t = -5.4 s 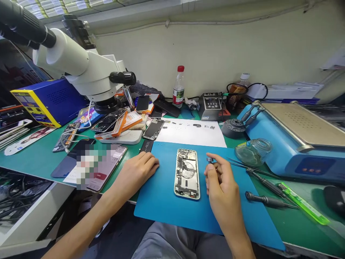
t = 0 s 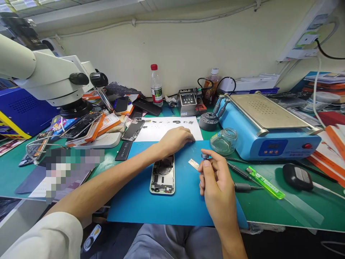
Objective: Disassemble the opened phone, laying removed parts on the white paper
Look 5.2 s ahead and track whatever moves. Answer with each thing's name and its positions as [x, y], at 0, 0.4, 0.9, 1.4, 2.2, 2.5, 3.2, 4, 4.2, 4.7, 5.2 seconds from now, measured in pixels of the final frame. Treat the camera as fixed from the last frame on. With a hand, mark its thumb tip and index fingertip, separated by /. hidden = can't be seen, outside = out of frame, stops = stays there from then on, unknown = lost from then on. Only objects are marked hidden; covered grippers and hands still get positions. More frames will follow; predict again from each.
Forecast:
gray precision screwdriver: [205, 164] [205, 163] [205, 163] [206, 164] [206, 163] [205, 162] [205, 164] [205, 163] [204, 162] [203, 169] [204, 172]
left hand: [189, 139]/[194, 143] [174, 129]/[178, 129] [143, 142]/[143, 145] [188, 139]/[187, 140] [186, 135]/[187, 138] [151, 132]/[152, 134] [176, 140]/[175, 141] [176, 132]/[178, 134] [146, 133]/[146, 134] [140, 142]/[138, 143] [185, 140]/[183, 142]

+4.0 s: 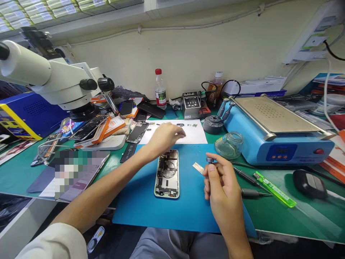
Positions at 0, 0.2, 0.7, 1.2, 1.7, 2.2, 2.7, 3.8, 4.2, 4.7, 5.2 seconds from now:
opened phone chassis: [168, 174] [168, 174] [168, 174] [168, 174] [168, 174] [168, 174] [165, 172] [163, 171] [157, 184] stops
gray precision screwdriver: [210, 168] [209, 167] [208, 174] [209, 177] [209, 176] [208, 176] [191, 186] [204, 176] [201, 179] [195, 164] [190, 159]
left hand: [180, 135]/[182, 137] [150, 136]/[150, 137] [144, 145]/[142, 146] [189, 144]/[187, 145] [187, 141]/[187, 145] [151, 154]/[153, 154] [157, 170]/[160, 159] [168, 187]/[160, 155] [141, 198]/[159, 170] [147, 198]/[156, 165] [142, 194]/[153, 177]
right hand: [210, 163]/[206, 155] [208, 163]/[206, 155] [210, 160]/[210, 153] [208, 162]/[207, 155] [208, 162]/[206, 155] [208, 160]/[211, 152] [186, 167]/[185, 163] [203, 169]/[209, 160] [201, 179]/[208, 162] [201, 156]/[207, 144] [187, 158]/[194, 144]

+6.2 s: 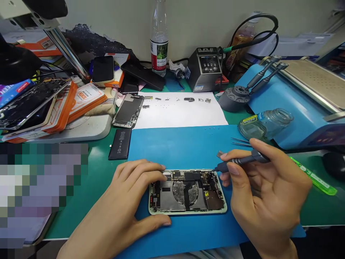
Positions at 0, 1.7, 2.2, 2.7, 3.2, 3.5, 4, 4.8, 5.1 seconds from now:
gray precision screwdriver: [240, 162] [335, 172] [317, 168] [262, 161] stops
dark gray precision screwdriver with silver rings: [286, 187] [286, 187] [286, 187] [286, 187] [286, 187] [283, 188] [278, 184] [226, 181] [227, 178]
left hand: [166, 212]/[164, 180] [167, 210]/[164, 181] [163, 209]/[164, 185] [161, 206]/[163, 184] [159, 201]/[164, 175] [160, 200]/[164, 174] [161, 200]/[166, 174] [195, 194]/[188, 195] [188, 188]/[177, 203]
right hand: [225, 162]/[244, 138] [307, 167]/[329, 140] [314, 169]/[315, 155] [266, 167]/[253, 154] [301, 171]/[276, 156] [295, 197]/[275, 180] [286, 186]/[295, 163] [215, 188]/[234, 166] [212, 185]/[237, 164]

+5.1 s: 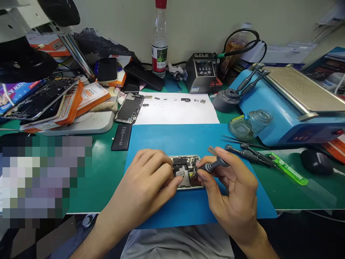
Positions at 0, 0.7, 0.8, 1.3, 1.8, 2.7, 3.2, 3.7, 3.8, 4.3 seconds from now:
dark gray precision screwdriver with silver rings: [212, 165] [212, 171] [211, 171] [226, 174] [220, 166] [214, 171] [216, 168] [216, 168] [219, 166] [212, 163]
left hand: [179, 172]/[169, 184] [184, 173]/[185, 175] [187, 174]/[188, 176] [191, 177]/[188, 181] [176, 168]/[174, 182] [178, 169]/[181, 172] [182, 171]/[184, 173] [184, 173]/[187, 176] [184, 173]/[185, 177] [172, 167]/[179, 172]
right hand: [200, 171]/[215, 149] [209, 179]/[219, 158] [208, 178]/[218, 157] [213, 172]/[238, 149] [207, 171]/[220, 148] [208, 180]/[216, 158] [212, 175]/[221, 152] [203, 170]/[219, 147] [206, 167]/[223, 145] [202, 167]/[213, 147]

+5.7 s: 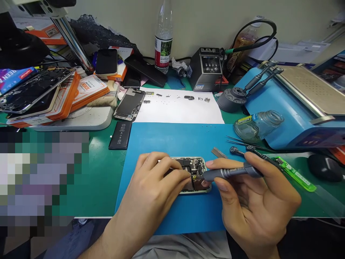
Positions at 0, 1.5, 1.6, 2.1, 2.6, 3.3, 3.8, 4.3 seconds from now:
dark gray precision screwdriver with silver rings: [229, 173] [224, 171] [227, 171] [245, 173] [246, 192] [284, 169] [267, 178] [255, 173]
left hand: [188, 175]/[190, 178] [182, 170]/[184, 178] [184, 171]/[184, 176] [190, 177]/[193, 181] [187, 182]/[193, 186] [177, 174]/[189, 181] [177, 173]/[185, 180] [183, 176]/[183, 183]
right hand: [212, 174]/[237, 146] [222, 177]/[229, 152] [221, 176]/[230, 150] [231, 173]/[260, 149] [235, 190]/[273, 176] [271, 171]/[285, 146] [253, 177]/[249, 168] [248, 172]/[242, 162]

